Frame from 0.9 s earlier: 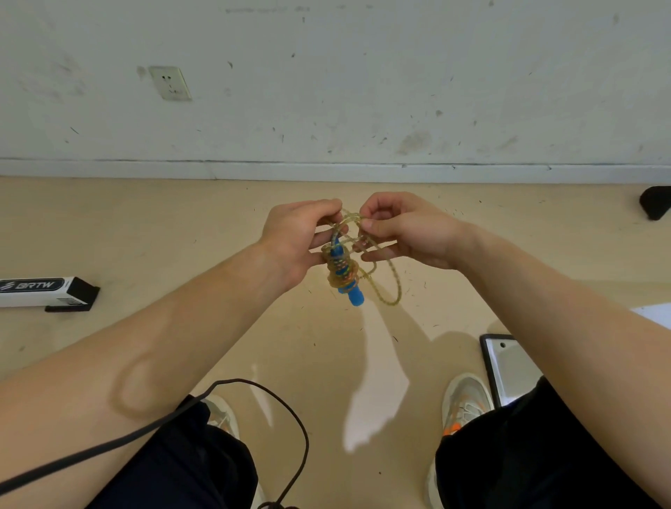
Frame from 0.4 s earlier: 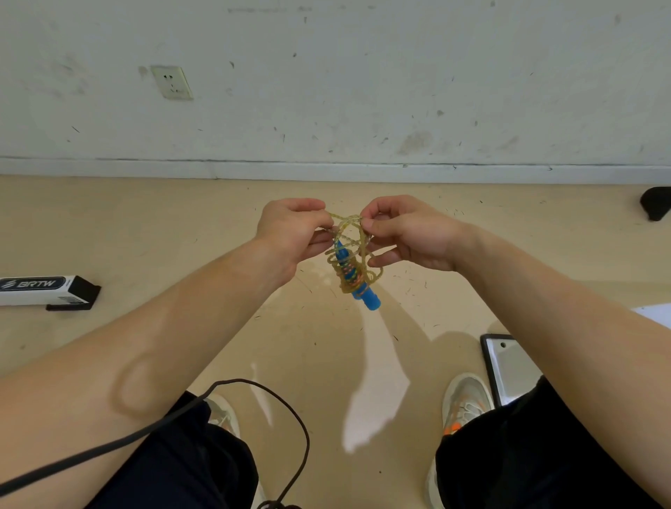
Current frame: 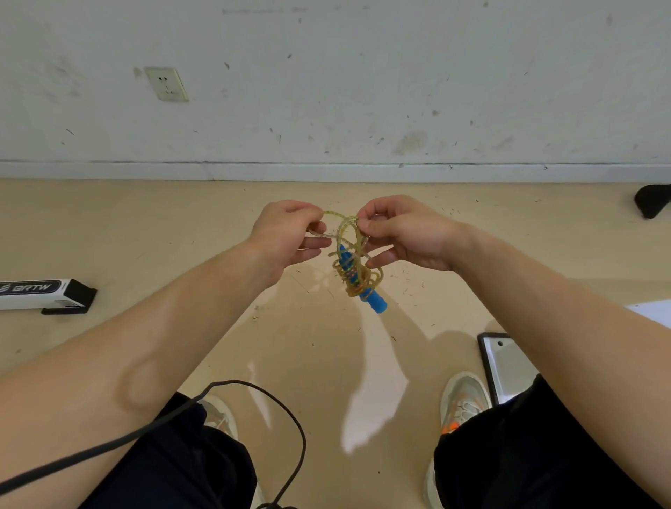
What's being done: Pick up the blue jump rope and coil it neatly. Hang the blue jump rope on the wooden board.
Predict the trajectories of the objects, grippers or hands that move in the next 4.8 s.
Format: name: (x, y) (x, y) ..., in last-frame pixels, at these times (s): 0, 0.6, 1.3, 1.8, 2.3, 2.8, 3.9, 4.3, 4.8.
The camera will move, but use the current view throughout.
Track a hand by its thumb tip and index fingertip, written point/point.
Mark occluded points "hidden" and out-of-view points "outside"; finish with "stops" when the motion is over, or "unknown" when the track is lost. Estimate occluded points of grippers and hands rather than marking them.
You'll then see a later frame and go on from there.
blue-handled jump rope with tan cord: (356, 273) (353, 266) (353, 261) (355, 275) (329, 260) (348, 236) outside hidden hidden
left hand: (320, 213)/(323, 215) (363, 238)/(367, 236) (305, 198)/(303, 193) (320, 207)/(321, 217) (336, 195)/(339, 204) (334, 171)/(335, 166) outside unknown
right hand: (356, 227)/(357, 229) (359, 211)/(362, 212) (357, 231)/(355, 229) (352, 246)/(350, 245) (349, 254)/(347, 240) (351, 187)/(343, 190) outside unknown

